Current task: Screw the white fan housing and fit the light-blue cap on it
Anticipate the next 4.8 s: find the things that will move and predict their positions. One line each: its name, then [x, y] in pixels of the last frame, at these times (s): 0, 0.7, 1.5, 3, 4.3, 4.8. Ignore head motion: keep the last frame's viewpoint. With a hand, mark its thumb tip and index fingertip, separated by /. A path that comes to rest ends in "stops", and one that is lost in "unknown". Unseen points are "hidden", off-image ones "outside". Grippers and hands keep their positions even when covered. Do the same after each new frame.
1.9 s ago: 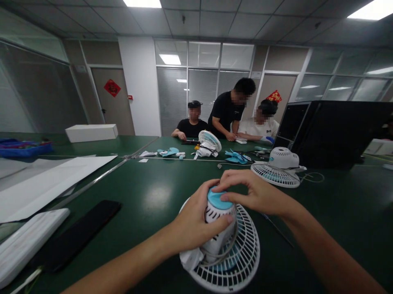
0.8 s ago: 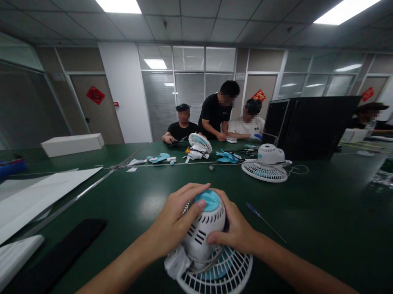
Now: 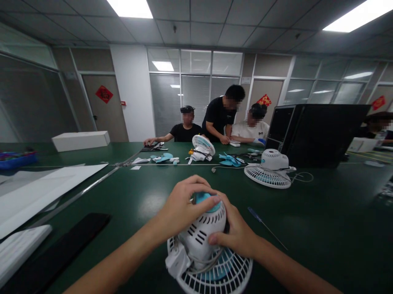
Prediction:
left hand: [219, 198]/[220, 195] [210, 201]/[215, 198] [200, 195]/[218, 201] [207, 199]/[225, 196] [215, 196]/[220, 182] [219, 196]/[227, 190]

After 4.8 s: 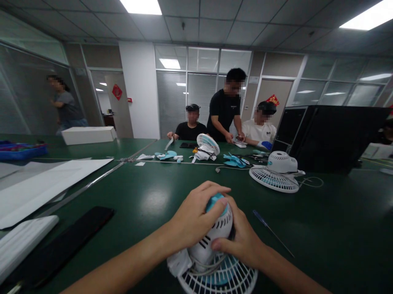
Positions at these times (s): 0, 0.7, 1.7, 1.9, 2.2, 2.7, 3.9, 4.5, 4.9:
white desk fan: [211, 250] [211, 250] [210, 249] [210, 249] [212, 255] [215, 258] [211, 248] [209, 232] [209, 230]
light-blue round cap: [216, 203] [215, 204] [215, 204] [215, 204] [221, 206] hidden [217, 202] [214, 191] [212, 189]
left hand: [225, 198]/[234, 192] [225, 203]/[221, 202] [210, 199]/[220, 199] [206, 201]/[223, 200] [217, 214]/[224, 209] [220, 214]/[224, 210] [212, 194]/[225, 196] [219, 195]/[222, 193] [220, 187]/[216, 183]
right hand: [212, 245]/[212, 198] [211, 247]/[212, 193] [211, 246]/[211, 193] [211, 246]/[212, 193] [209, 241]/[212, 194] [208, 244]/[212, 193] [213, 239]/[213, 193] [205, 220]/[213, 183] [205, 220]/[213, 185]

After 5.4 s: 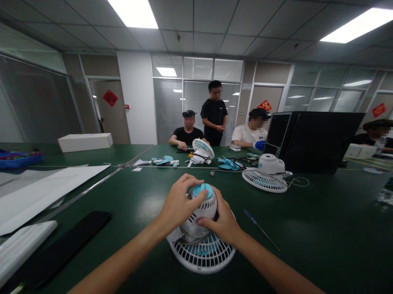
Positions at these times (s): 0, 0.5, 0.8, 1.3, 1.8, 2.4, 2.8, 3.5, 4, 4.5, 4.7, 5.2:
left hand: [206, 189]/[205, 185] [201, 190]/[208, 183] [200, 188]/[210, 185] [196, 184]/[206, 181] [185, 193]/[187, 199] [205, 191]/[211, 185] [201, 190]/[211, 187] [209, 196]/[211, 190] [207, 198]/[209, 185] [208, 199]/[211, 186] [210, 199]/[211, 187] [208, 196]/[212, 186]
right hand: [196, 220]/[205, 186] [196, 220]/[204, 187] [196, 220]/[204, 187] [196, 220]/[204, 187] [198, 221]/[209, 184] [199, 220]/[207, 185] [198, 220]/[214, 182] [197, 222]/[211, 185] stops

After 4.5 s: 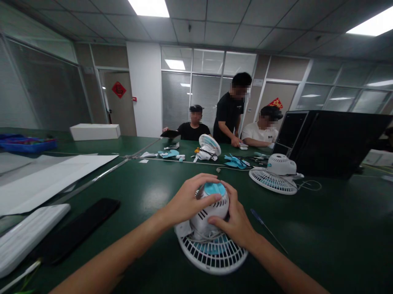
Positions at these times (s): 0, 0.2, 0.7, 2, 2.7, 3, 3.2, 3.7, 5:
left hand: [219, 195]/[223, 182] [221, 195]/[222, 183] [220, 192]/[223, 182] [217, 189]/[227, 178] [214, 186]/[222, 180] [213, 186]/[225, 181] [219, 194]/[222, 182] [219, 191]/[224, 183] [215, 193]/[227, 179]

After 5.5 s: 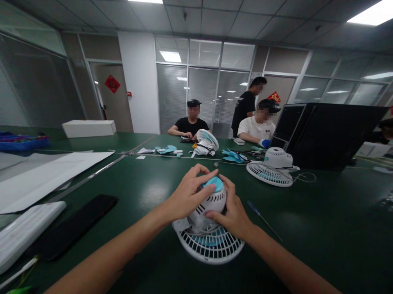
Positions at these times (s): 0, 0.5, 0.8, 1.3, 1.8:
left hand: [216, 185]/[222, 170] [210, 185]/[222, 171] [218, 183]/[224, 180] [215, 183]/[224, 182] [211, 181]/[223, 173]

